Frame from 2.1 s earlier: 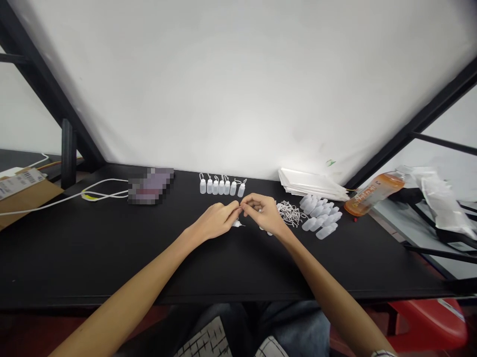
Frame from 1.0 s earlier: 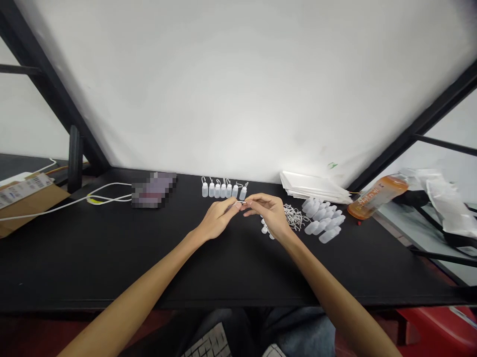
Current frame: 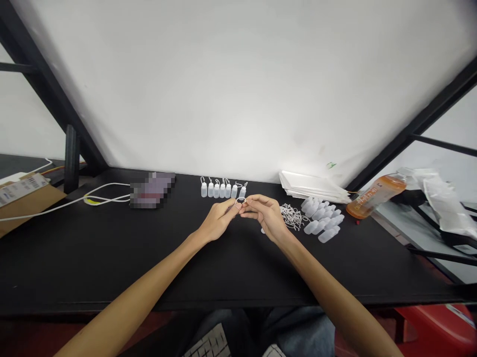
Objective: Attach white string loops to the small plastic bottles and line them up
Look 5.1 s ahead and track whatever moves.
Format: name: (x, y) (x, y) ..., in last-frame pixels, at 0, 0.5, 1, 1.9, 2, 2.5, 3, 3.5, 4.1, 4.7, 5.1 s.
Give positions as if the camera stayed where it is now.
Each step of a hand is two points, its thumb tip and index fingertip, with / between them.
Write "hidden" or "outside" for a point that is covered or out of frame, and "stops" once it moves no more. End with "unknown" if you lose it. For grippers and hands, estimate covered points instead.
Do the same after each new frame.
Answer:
small capped plastic bottle with string loop: hidden hidden hidden (237, 212) (237, 212) (240, 210) (254, 196) (249, 194) stops
left hand: (241, 203)/(233, 217) (241, 203)/(235, 217) (242, 203)/(234, 216) (242, 204)/(236, 219) (242, 204)/(235, 219) (240, 197)/(245, 211) (239, 205)/(243, 212) (239, 203)/(243, 214) (237, 194)/(243, 211) (232, 193)/(234, 209) (233, 201)/(231, 213)
right hand: (247, 199)/(246, 202) (247, 200)/(247, 203) (247, 200)/(247, 203) (241, 204)/(241, 209) (241, 205)/(241, 209) (251, 197)/(252, 200) (263, 187)/(260, 190) (255, 184)/(254, 188) (255, 183)/(254, 188) (258, 181)/(256, 195) (297, 174)/(294, 176)

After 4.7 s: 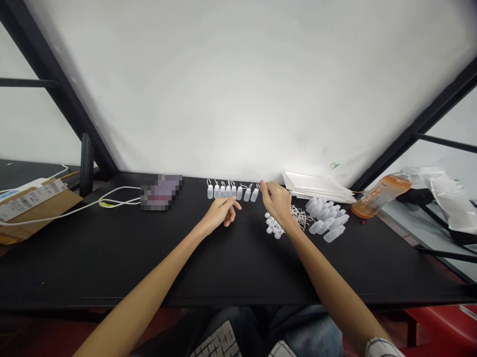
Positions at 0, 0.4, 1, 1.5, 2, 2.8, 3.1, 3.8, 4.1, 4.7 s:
small translucent plastic bottle: hidden hidden (315, 203) (313, 202) (257, 192) (241, 211) (239, 209) (247, 212) (243, 212) (241, 215)
white string loop: hidden hidden hidden hidden hidden hidden (280, 206) (261, 204) (256, 208) (252, 214)
left hand: (237, 195)/(240, 210) (239, 202)/(237, 214) (239, 205)/(236, 217) (240, 205)/(237, 218) (242, 203)/(241, 200) (243, 211)/(244, 210) (242, 210)/(243, 209) (249, 211)/(252, 216) (244, 207)/(247, 218) (243, 209)/(246, 220)
right hand: (262, 183)/(261, 196) (300, 175)/(297, 176) (315, 192)/(318, 194) (314, 194)/(317, 197) (263, 185)/(263, 189) (281, 195)/(282, 199) (282, 204)/(279, 204) (257, 198)/(256, 198) (250, 206)/(250, 205) (244, 209)/(245, 210)

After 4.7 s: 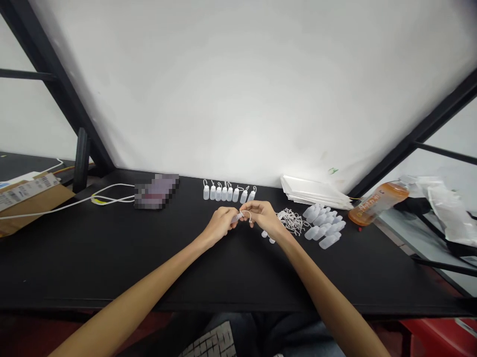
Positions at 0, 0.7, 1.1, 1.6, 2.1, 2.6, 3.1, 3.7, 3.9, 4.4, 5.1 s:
small translucent plastic bottle: (236, 217) (236, 218) (237, 218) (235, 220) (233, 218) (236, 216) (239, 207) (235, 208) stops
white string loop: (247, 216) (247, 218) (246, 217) (246, 220) (245, 220) (246, 215) (253, 207) (249, 209) stops
left hand: (239, 211)/(241, 222) (236, 210)/(236, 222) (239, 206)/(238, 222) (239, 201)/(240, 217) (233, 206)/(236, 215) (236, 203)/(239, 212) (243, 206)/(246, 210) (242, 212)/(242, 205) stops
right hand: (240, 211)/(241, 212) (240, 220)/(235, 217) (239, 216)/(235, 218) (237, 223)/(235, 220) (236, 220)/(232, 222) (238, 215)/(232, 212) (244, 206)/(241, 204) (242, 209)/(239, 205) stops

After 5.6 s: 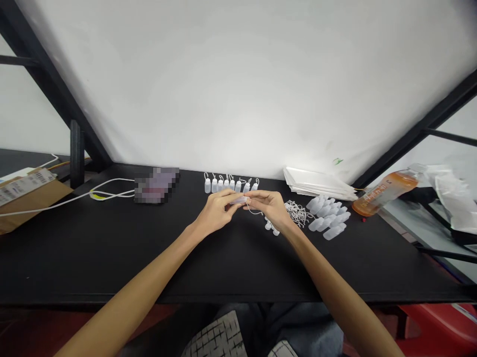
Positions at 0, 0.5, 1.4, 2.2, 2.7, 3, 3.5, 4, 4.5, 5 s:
small translucent plastic bottle: (238, 201) (239, 199) (240, 201) (239, 200) (242, 202) (241, 202) (237, 196) (233, 198) (227, 194) (228, 198)
white string loop: (253, 210) (253, 212) (247, 205) (249, 201) (253, 209) (252, 209) (247, 197) (245, 195) (236, 195) (236, 196)
left hand: (241, 203)/(247, 197) (241, 200)/(245, 195) (239, 202)/(247, 198) (240, 203)/(246, 195) (238, 203)/(247, 197) (237, 203)/(246, 198) (243, 195)/(244, 198) (242, 190)/(238, 203) (236, 183)/(241, 190) (235, 188)/(236, 196)
right hand: (246, 201)/(244, 195) (246, 202)/(241, 195) (246, 203)/(243, 197) (246, 202)/(240, 196) (247, 204)/(245, 200) (247, 202)/(245, 201) (251, 198)/(246, 196) (249, 196)/(247, 196) (238, 202)/(246, 200) (277, 185)/(276, 187)

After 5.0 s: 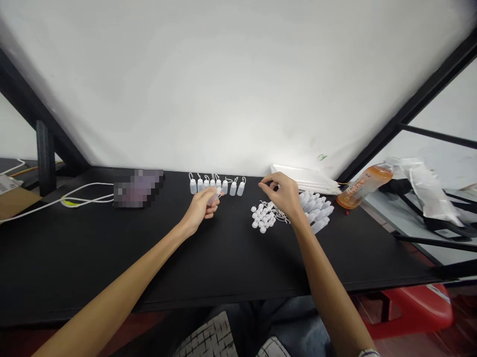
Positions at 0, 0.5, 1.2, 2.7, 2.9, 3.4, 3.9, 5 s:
small translucent plastic bottle: (213, 198) (223, 204) (225, 205) (221, 208) stops
white string loop: (221, 195) (227, 205) stops
small white bottle cap: hidden (253, 207) (231, 201) (231, 205) (231, 205) (233, 206) (230, 203) (229, 204)
left hand: (220, 188)/(222, 195) (228, 202)/(229, 208) (229, 201)/(229, 209) (226, 203)/(227, 202) stops
right hand: (262, 183)/(261, 185) (254, 203)/(255, 208) (233, 199)/(235, 198) (232, 210)/(231, 204) (231, 209)/(230, 203) (232, 197)/(239, 213) (229, 205)/(230, 202) (229, 205)/(228, 203)

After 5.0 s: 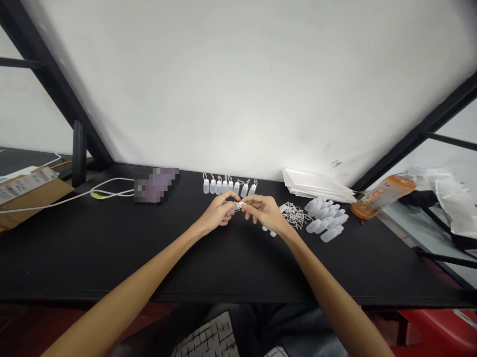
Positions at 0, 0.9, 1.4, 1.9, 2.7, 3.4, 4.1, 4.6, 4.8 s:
small translucent plastic bottle: (233, 208) (236, 209) (235, 211) (234, 211) (234, 209) (235, 210) (226, 199) stops
white string loop: (238, 209) (238, 208) (235, 215) (235, 215) (235, 205) (236, 205) (235, 200) stops
small white bottle cap: (241, 205) (241, 207) (239, 210) (239, 211) (238, 209) (239, 209) (230, 187) stops
left hand: (238, 204)/(239, 201) (236, 204)/(235, 206) (232, 194)/(228, 207) (233, 195)/(229, 206) (233, 192)/(230, 205) (235, 193)/(232, 206) (235, 185)/(234, 194) stops
right hand: (241, 206)/(239, 205) (243, 201)/(242, 206) (240, 204)/(243, 216) (239, 204)/(246, 221) (239, 204)/(244, 217) (239, 204)/(247, 219) (240, 201)/(238, 208) (234, 206)/(234, 208) (240, 201)/(242, 203)

